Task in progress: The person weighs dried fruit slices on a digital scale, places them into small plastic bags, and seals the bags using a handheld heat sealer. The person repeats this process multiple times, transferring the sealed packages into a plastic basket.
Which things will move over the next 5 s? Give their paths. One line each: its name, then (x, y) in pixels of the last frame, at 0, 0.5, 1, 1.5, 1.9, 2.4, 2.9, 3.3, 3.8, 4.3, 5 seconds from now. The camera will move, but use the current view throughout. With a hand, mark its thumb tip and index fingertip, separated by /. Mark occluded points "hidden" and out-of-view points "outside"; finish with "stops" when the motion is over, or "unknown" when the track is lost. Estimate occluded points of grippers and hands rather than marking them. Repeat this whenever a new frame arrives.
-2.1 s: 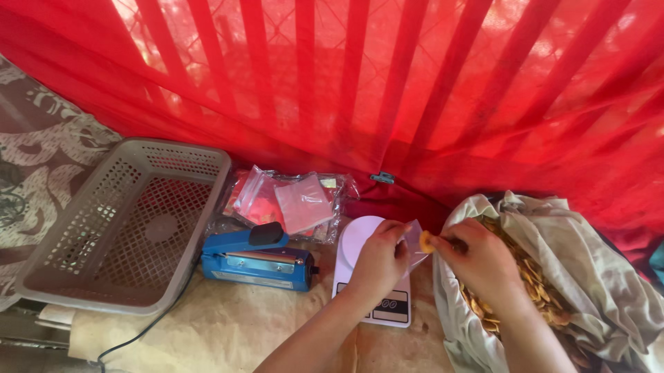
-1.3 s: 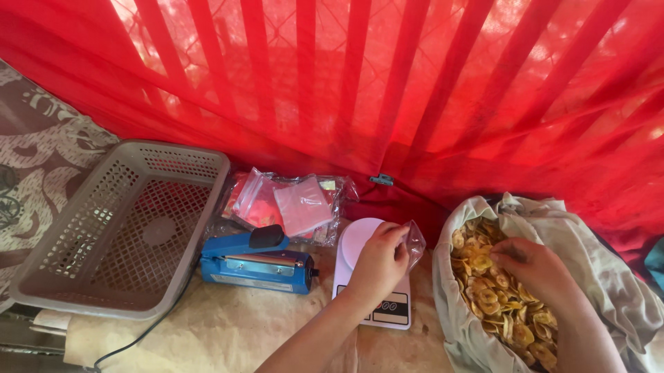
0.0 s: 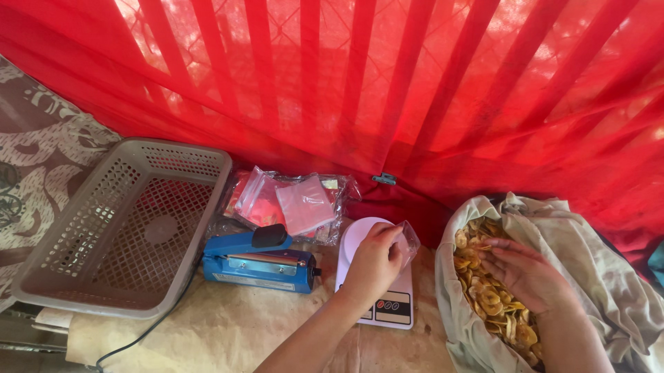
small clear plastic bag: (408, 241) (410, 243) (413, 245) (408, 242) (406, 241) (413, 245) (411, 243) (414, 249) (418, 250) stops
left hand: (396, 247)/(402, 227) (399, 248)/(403, 228) (411, 250)/(412, 230) (399, 246)/(405, 223) (394, 243)/(397, 221) (402, 248)/(407, 227) (400, 245)/(403, 224) (402, 252)/(410, 230) (404, 250)/(410, 228) (403, 252)/(409, 230) (409, 253)/(413, 229)
right hand: (502, 252)/(490, 243) (504, 250)/(499, 246) (427, 241)/(422, 228) (413, 232)/(408, 216) (472, 267)/(457, 253) (458, 239)/(450, 228) (460, 266)/(459, 255) (473, 246)/(471, 240) (461, 250)/(459, 243) (460, 267)/(460, 256) (436, 239)/(433, 229)

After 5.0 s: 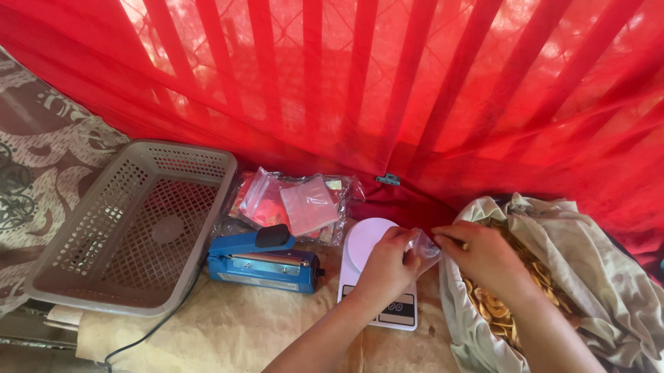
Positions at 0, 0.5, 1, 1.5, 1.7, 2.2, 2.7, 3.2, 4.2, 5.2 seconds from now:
dried fruit slice: hidden hidden hidden (472, 265) (441, 255) hidden hidden hidden hidden hidden
right hand: (441, 241)/(438, 230) (471, 265)/(472, 259) (459, 258)/(457, 251) (476, 262)/(478, 258) (451, 253)/(450, 247) (464, 270)/(464, 264) (446, 245)/(452, 239) (479, 295)/(490, 288) (487, 300)/(483, 296) (491, 313)/(491, 304)

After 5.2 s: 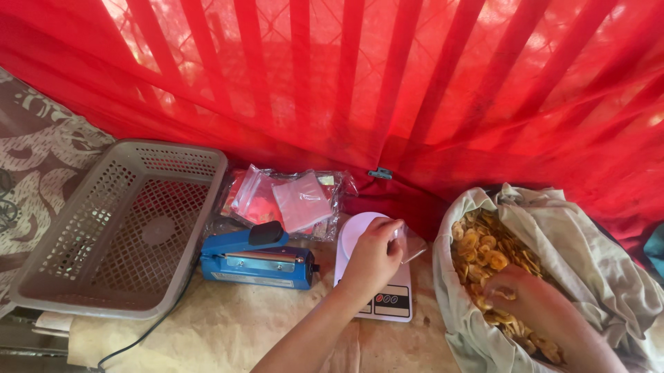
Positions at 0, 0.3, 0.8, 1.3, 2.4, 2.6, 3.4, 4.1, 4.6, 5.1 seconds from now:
small clear plastic bag: (410, 242) (422, 254) (419, 249) (392, 234) (399, 236) (400, 234) (408, 234) (405, 225) (408, 223) (398, 228)
dried fruit slice: hidden (466, 256) (428, 242) hidden hidden hidden hidden hidden hidden hidden
left hand: (396, 243)/(401, 222) (409, 253)/(416, 233) (407, 248)/(414, 227) (383, 230)/(387, 210) (387, 233)/(393, 212) (389, 230)/(396, 210) (394, 235)/(402, 212) (393, 226)/(401, 205) (395, 222)/(401, 202) (387, 228)/(395, 207)
right hand: (483, 300)/(483, 291) (473, 258)/(473, 254) (434, 240)/(432, 230) (495, 301)/(499, 290) (481, 277)/(481, 268) (488, 275)/(485, 267) (484, 268)/(482, 260) (481, 259)/(478, 242) (485, 240)/(477, 221) (495, 276)/(495, 267)

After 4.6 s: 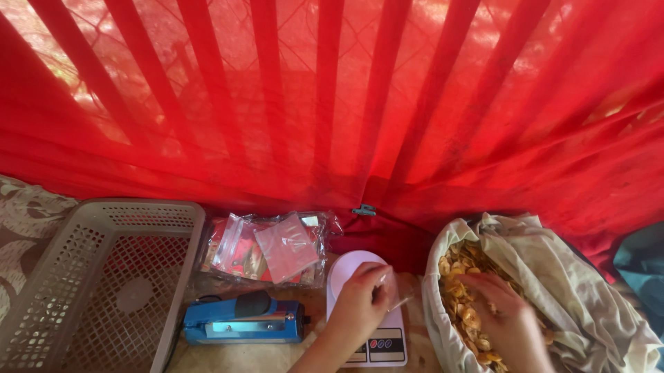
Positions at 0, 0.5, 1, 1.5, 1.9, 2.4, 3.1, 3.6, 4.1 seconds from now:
small clear plastic bag: (398, 291) (389, 297) (401, 298) (385, 294) (389, 299) (400, 306) (384, 295) (383, 297) (390, 299)
dried fruit slice: hidden hidden (430, 294) (382, 296) (386, 302) (396, 308) (378, 294) (377, 291) (382, 295)
left hand: (385, 290)/(389, 268) (378, 298)/(384, 274) (384, 302)/(392, 282) (374, 291)/(379, 270) (379, 299)/(384, 275) (388, 306)/(395, 285) (371, 295)/(377, 270) (373, 295)/(378, 272) (378, 297)/(385, 275)
right hand: (474, 300)/(464, 279) (484, 322)/(483, 310) (440, 300)/(437, 281) (476, 328)/(478, 316) (486, 323)/(486, 314) (412, 303)/(410, 286) (470, 328)/(474, 312) (479, 342)/(482, 328) (479, 325)/(482, 319)

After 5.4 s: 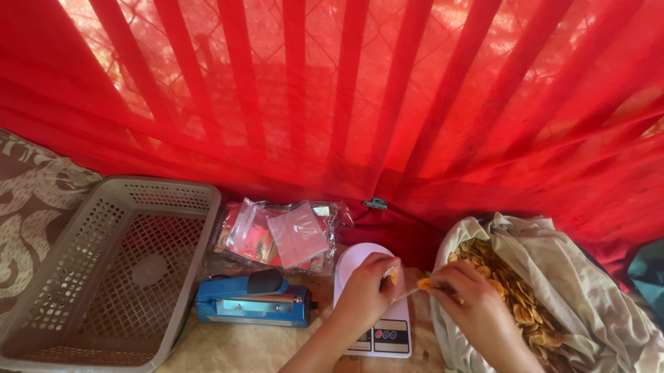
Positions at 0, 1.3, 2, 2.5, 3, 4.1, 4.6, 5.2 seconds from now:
dried fruit slice: (424, 284) (420, 287) (392, 284) (395, 288) (393, 287) hidden hidden hidden
right hand: (432, 293)/(434, 283) (434, 294)/(429, 284) (480, 339)/(483, 330) (477, 299)/(472, 288) (496, 287)/(490, 284) (474, 297)/(467, 286) (441, 285)/(423, 270) (481, 319)/(479, 307)

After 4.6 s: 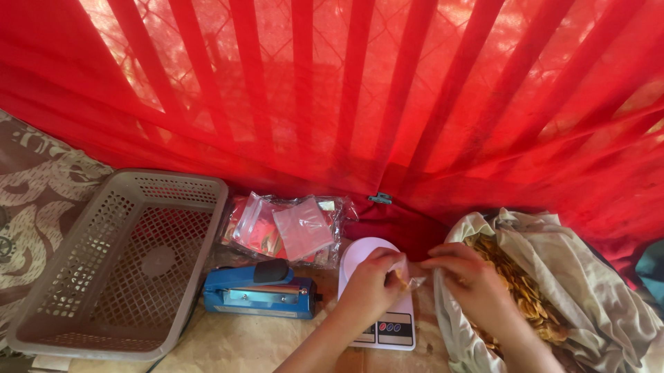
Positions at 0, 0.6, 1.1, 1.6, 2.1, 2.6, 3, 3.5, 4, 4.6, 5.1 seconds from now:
small clear plastic bag: (405, 275) (407, 272) (400, 273) (397, 272) (399, 266) (378, 255) (377, 253) (378, 247) (380, 245) (386, 257) (387, 272)
white digital kitchen scale: (376, 293) (376, 293) (376, 293) (376, 293) (376, 293) (376, 293) (376, 293) (373, 288) (372, 279) stops
left hand: (398, 279)/(403, 256) (397, 272)/(403, 251) (389, 271)/(399, 251) (388, 267)/(405, 257) (393, 263)/(399, 254) (374, 253)/(382, 240) (372, 247)/(378, 235) (371, 240)/(380, 228) (374, 241)/(383, 228) (378, 255)/(392, 243) (379, 279)/(391, 276)
right hand: (445, 277)/(428, 262) (485, 312)/(483, 300) (420, 279)/(400, 265) (424, 283)/(410, 265) (413, 257)/(412, 247) (402, 329)/(394, 309) (402, 353)/(386, 324) (381, 341)/(405, 289) (382, 334)/(402, 282) (397, 240)/(394, 224) (391, 279)/(392, 266)

